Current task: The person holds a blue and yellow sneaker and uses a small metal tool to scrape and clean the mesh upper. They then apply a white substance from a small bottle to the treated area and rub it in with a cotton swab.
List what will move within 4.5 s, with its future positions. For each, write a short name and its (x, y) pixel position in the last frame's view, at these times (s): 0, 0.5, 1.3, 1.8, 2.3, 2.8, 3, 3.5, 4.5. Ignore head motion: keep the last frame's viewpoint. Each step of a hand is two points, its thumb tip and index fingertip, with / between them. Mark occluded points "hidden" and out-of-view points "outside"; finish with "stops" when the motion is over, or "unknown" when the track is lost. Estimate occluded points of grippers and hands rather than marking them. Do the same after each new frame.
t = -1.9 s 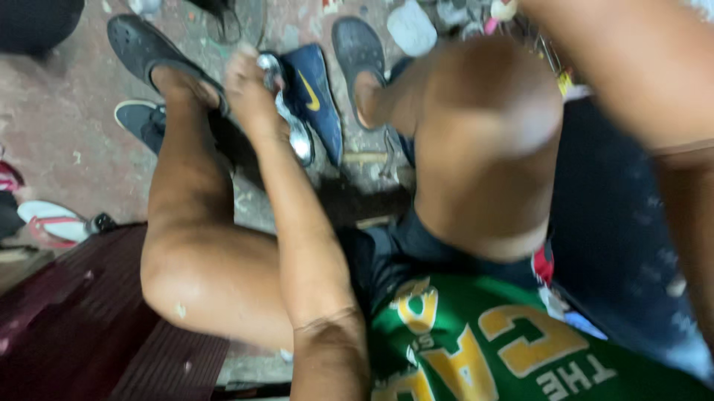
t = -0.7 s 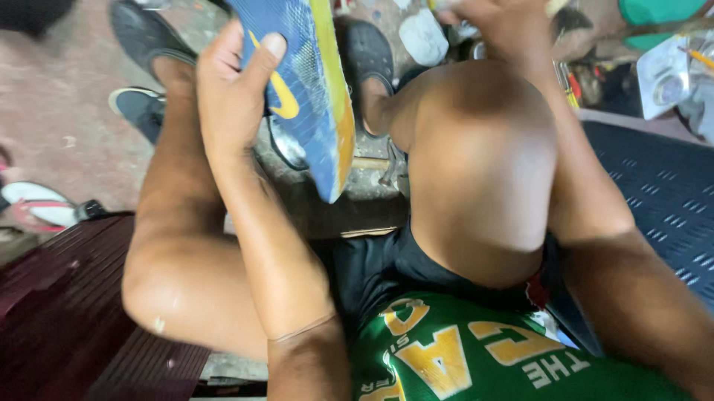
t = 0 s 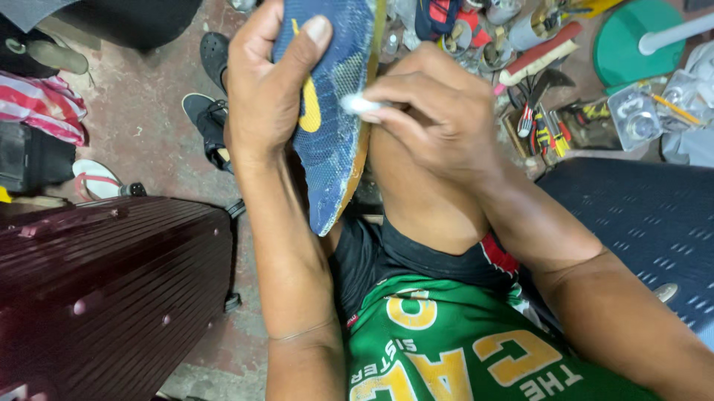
blue and yellow sneaker: (328, 98) (335, 87) (333, 136) (341, 139) (321, 144) (328, 153) (332, 150) (344, 140) (332, 144)
white cotton swab: (359, 105) (339, 159) (346, 134) (336, 132) (321, 194) (332, 163) (339, 103) (335, 140) (335, 102)
left hand: (316, 25)/(322, 11) (327, 28)/(328, 18) (322, 38)/(321, 24) (330, 36)/(325, 27) (324, 23)/(298, 31) (326, 38)/(312, 37) (324, 50)/(317, 40) (330, 42)/(326, 37) (330, 47)/(325, 38)
right hand: (364, 113)/(365, 98) (340, 143)/(331, 130) (368, 139)/(369, 131) (339, 136)/(343, 129) (341, 185)/(333, 177) (335, 151)/(335, 144) (342, 115)/(335, 113) (352, 134)/(334, 127) (338, 115)/(348, 108)

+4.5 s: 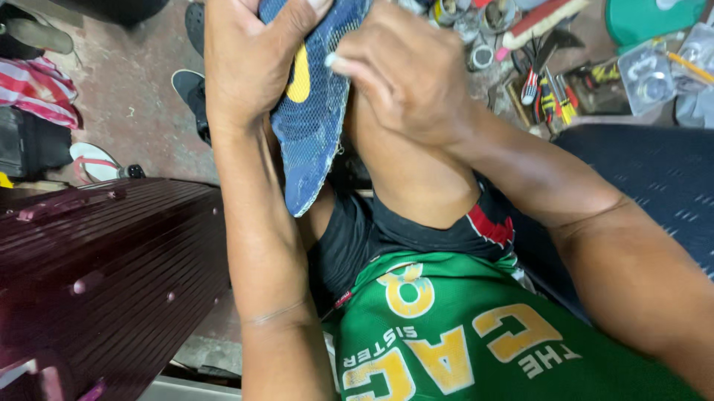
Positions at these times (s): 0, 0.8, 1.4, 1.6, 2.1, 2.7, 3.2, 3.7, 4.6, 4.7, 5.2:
blue and yellow sneaker: (314, 78) (314, 79) (313, 77) (312, 76) (305, 84) (281, 109) (269, 122) (266, 126) stops
white cotton swab: (332, 61) (325, 105) (327, 86) (316, 140) (316, 102) (364, 90) (281, 184) (279, 129) (282, 143) (299, 179) (282, 137)
left hand: outside outside/(300, 3) unknown
right hand: (335, 77)/(347, 69) (342, 128)/(341, 124) (333, 105)/(336, 98) (313, 123)/(316, 116) (335, 103)/(333, 89) (376, 95)/(380, 88) (282, 182)/(286, 178) (287, 134)/(290, 131) (289, 147)/(284, 133) (296, 176)/(294, 163) (299, 141)/(292, 133)

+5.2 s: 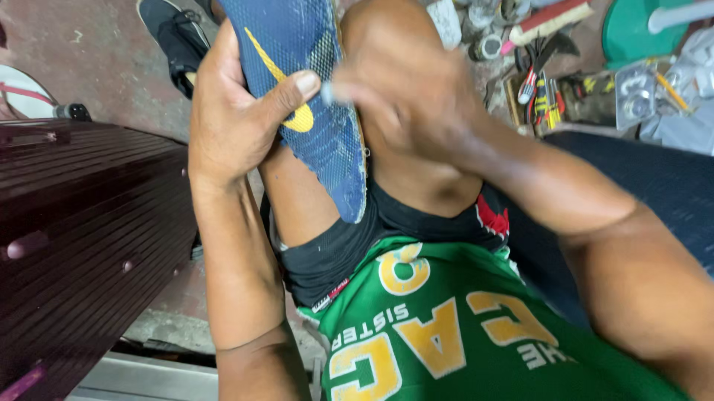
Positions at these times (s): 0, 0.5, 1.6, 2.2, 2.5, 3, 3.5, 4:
blue and yellow sneaker: (303, 85) (297, 84) (310, 91) (304, 96) (306, 97) (310, 91) (307, 87) (303, 108)
white cotton swab: (328, 92) (322, 114) (364, 161) (367, 167) (368, 164) (366, 164) (372, 159) (348, 109)
left hand: (314, 81)/(290, 29) (304, 80)/(277, 15) (315, 156)/(306, 151) (303, 154)/(293, 152) (304, 156)/(294, 151) (315, 140)/(302, 138) (276, 136)/(266, 141) (271, 70)/(246, 98)
right hand: (346, 100)/(342, 89) (334, 118)/(330, 99) (366, 161)/(367, 155) (367, 167)/(371, 158) (369, 164)/(370, 158) (367, 166)/(370, 157) (374, 162)/(375, 156) (354, 115)/(361, 110)

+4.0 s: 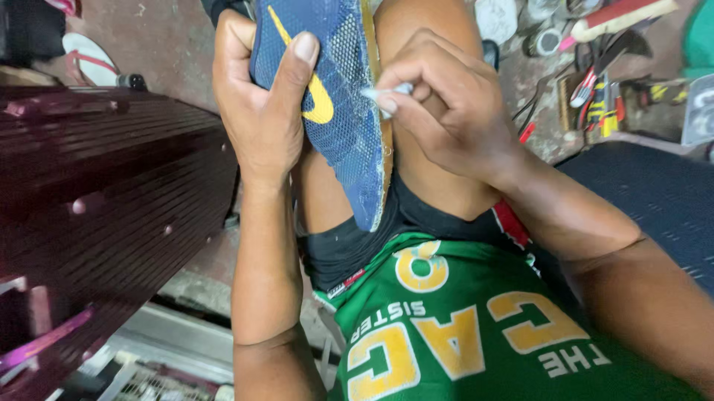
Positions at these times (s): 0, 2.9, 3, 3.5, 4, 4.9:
blue and yellow sneaker: (332, 89) (343, 61) (329, 48) (292, 44) (329, 26) (348, 52)
white cotton swab: (377, 94) (537, 28) (552, 37) hidden hidden hidden
left hand: (304, 48)/(277, 75) outside outside (276, 15)/(250, 8) outside (367, 21)/outside
right hand: (383, 101)/(391, 95) (545, 19)/(541, 13) (563, 26)/(555, 21) (507, 97)/(527, 79) (490, 119)/(503, 116) (532, 49)/(532, 61)

